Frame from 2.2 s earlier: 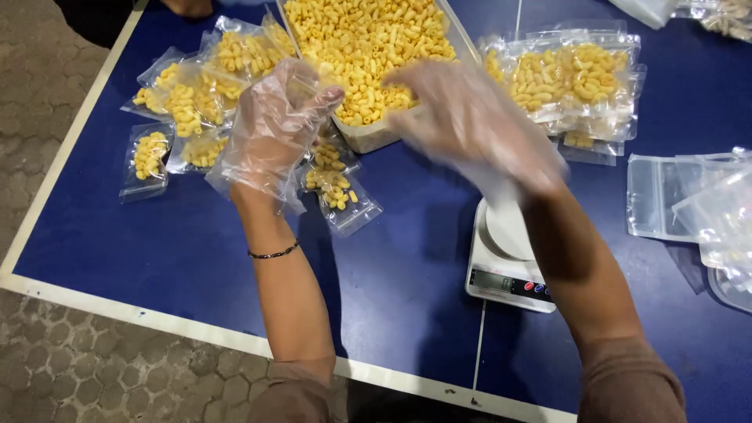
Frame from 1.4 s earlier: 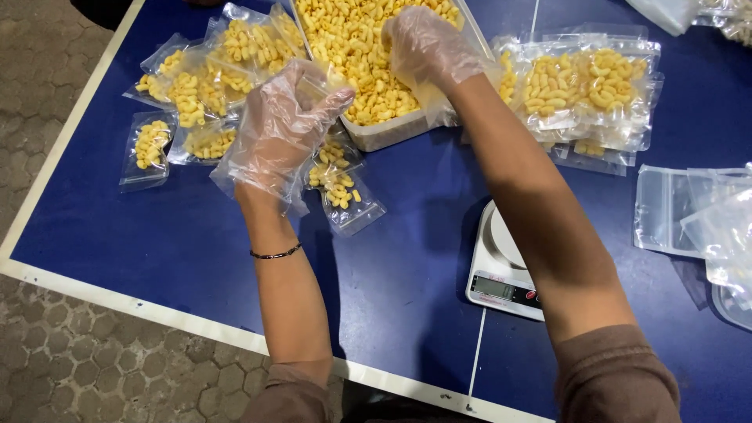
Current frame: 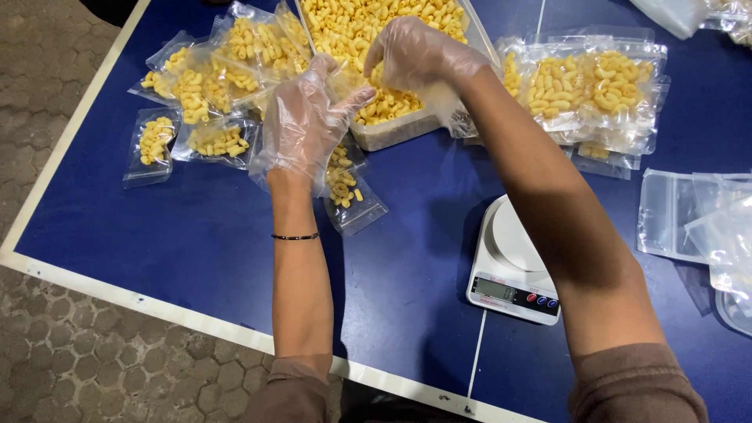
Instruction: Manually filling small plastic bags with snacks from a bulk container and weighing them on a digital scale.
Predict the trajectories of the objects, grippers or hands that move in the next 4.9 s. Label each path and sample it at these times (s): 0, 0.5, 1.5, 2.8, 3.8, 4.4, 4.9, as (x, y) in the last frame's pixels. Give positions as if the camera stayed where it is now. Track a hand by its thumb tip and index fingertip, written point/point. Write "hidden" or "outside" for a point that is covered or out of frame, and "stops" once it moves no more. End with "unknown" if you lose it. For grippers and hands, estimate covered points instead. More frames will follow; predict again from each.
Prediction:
left hand: (371, 86)/(332, 59) (381, 91)/(343, 77) (381, 97)/(346, 76) (382, 96)/(340, 72) (379, 96)/(339, 78) (379, 102)/(340, 80) (375, 97)/(336, 75)
right hand: (394, 79)/(369, 81) (404, 88)/(397, 109) (391, 102)/(396, 101) (378, 99)/(391, 100) (391, 68)/(372, 58) (398, 240)/(385, 228) (396, 32)/outside

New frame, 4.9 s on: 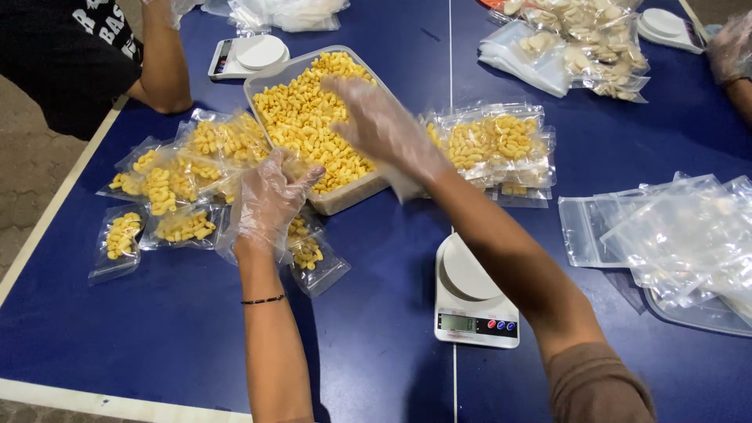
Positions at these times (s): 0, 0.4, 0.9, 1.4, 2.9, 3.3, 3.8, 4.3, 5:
right hand: (330, 120)/(324, 81) (346, 179)/(349, 162) (345, 168)/(349, 165) (330, 193)/(328, 172) (338, 160)/(340, 164) (330, 180)/(325, 168) (342, 174)/(338, 166) (340, 189)/(355, 155) (340, 162)/(333, 160)

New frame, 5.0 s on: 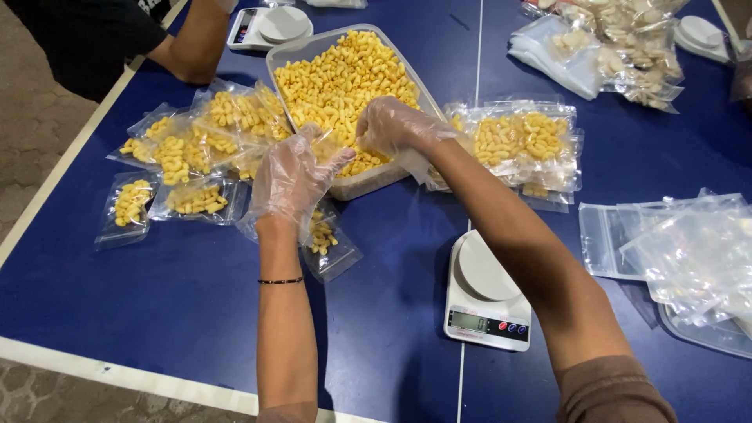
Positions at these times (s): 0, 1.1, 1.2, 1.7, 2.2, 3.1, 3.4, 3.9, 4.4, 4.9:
small clear zip bag of yellow snacks: (328, 145) (328, 146) (330, 143) (327, 145) (336, 139) (364, 98) (360, 93) (362, 92) (361, 93) (348, 90)
left hand: (351, 152)/(317, 136) (348, 154)/(312, 122) (337, 158)/(309, 123) (350, 152)/(317, 129) (356, 151)/(318, 127) (390, 97)/(349, 66) (386, 97)/(347, 66) (388, 99)/(350, 72) (387, 94)/(353, 69) (372, 84)/(339, 68)
right hand: (362, 148)/(355, 145) (359, 155)/(352, 137) (367, 152)/(355, 140) (358, 132)/(359, 133) (363, 116)/(356, 109) (368, 82)/(358, 72) (363, 77)/(357, 72) (379, 74)/(360, 72) (380, 59)/(353, 68) (371, 68)/(352, 56)

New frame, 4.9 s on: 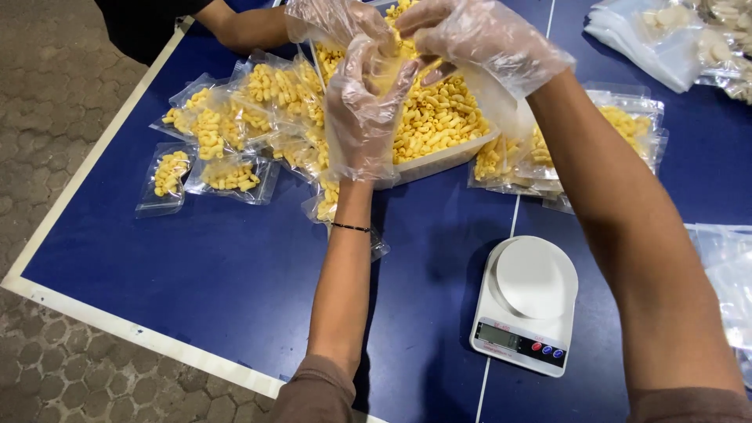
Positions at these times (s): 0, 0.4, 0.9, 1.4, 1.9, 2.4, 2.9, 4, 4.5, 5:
left hand: (415, 65)/(379, 44) (401, 62)/(375, 47) (405, 68)/(377, 49) (403, 69)/(373, 49) (404, 65)/(373, 44) (404, 69)/(372, 48) (407, 69)/(382, 49) (410, 71)/(382, 51) (423, 73)/(398, 57) (419, 71)/(394, 58)
right hand: (416, 45)/(396, 30) (413, 123)/(405, 117) (400, 105)/(404, 105) (395, 113)/(406, 113) (394, 117)/(417, 108) (411, 113)/(416, 116) (420, 120)/(410, 125) (430, 86)/(420, 86) (409, 69)/(408, 60) (426, 44)/(401, 53)

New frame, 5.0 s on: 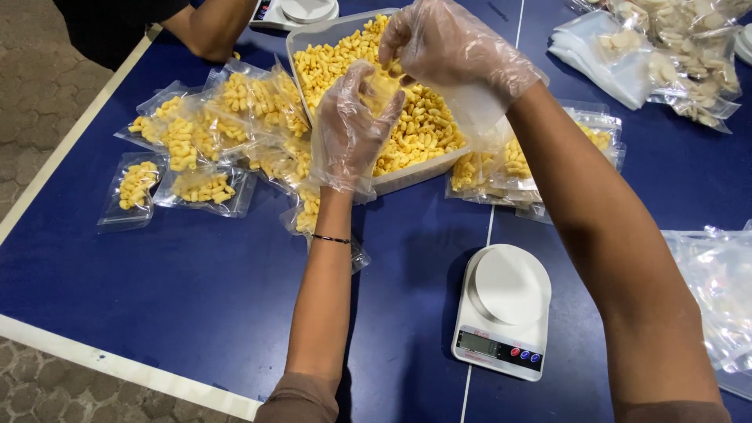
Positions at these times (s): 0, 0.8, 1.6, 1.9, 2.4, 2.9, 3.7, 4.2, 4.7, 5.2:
small clear zip bag of yellow snacks: (380, 90) (364, 89) (361, 85) (362, 85) (363, 85) (365, 87) (374, 88) (373, 88) (362, 84) (363, 83)
left hand: (401, 87)/(376, 73) (384, 81)/(357, 63) (379, 80)/(351, 65) (380, 79)/(354, 65) (381, 80)/(353, 64) (382, 83)/(356, 66) (394, 84)/(368, 67) (392, 86)/(370, 70) (378, 79)/(356, 63) (383, 78)/(356, 62)
right hand: (406, 60)/(382, 69) (404, 48)/(394, 60) (394, 120)/(380, 118) (372, 148)/(383, 142) (372, 138)/(381, 134) (391, 95)/(384, 92) (394, 64)/(374, 48) (374, 49)/(354, 45) (406, 127)/(414, 136) (391, 121)/(402, 124)

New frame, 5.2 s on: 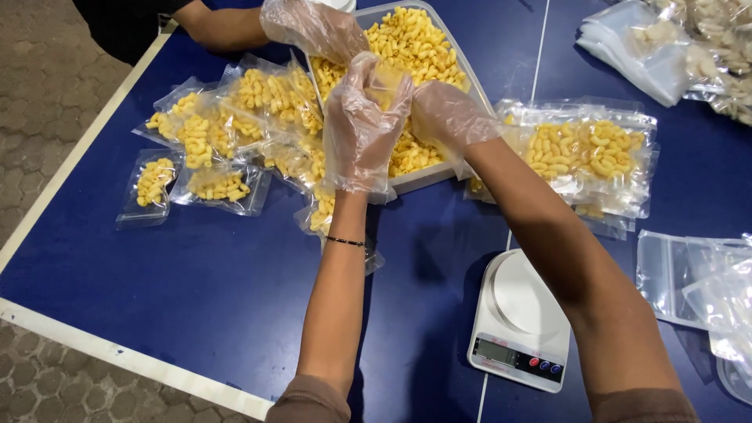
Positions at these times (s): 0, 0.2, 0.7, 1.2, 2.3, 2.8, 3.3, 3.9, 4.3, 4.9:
small clear zip bag of yellow snacks: (387, 85) (387, 87) (397, 87) (398, 89) (535, 274) (584, 319) stops
left hand: (406, 78)/(378, 62) (408, 82)/(385, 71) (416, 86)/(390, 69) (424, 84)/(402, 63) (506, 266)/(494, 238) (501, 283)/(491, 255) (501, 283)/(500, 265) (506, 296)/(506, 270) (504, 294)/(502, 271) (504, 291)/(502, 273)
right hand: (410, 121)/(422, 124) (421, 121)/(418, 132) (407, 64)/(404, 52) (399, 57)/(392, 67) (588, 279)/(583, 263) (609, 329)/(617, 311) (625, 333)/(636, 323) (623, 332)/(635, 319) (631, 327)/(637, 317) (622, 327)/(626, 312)

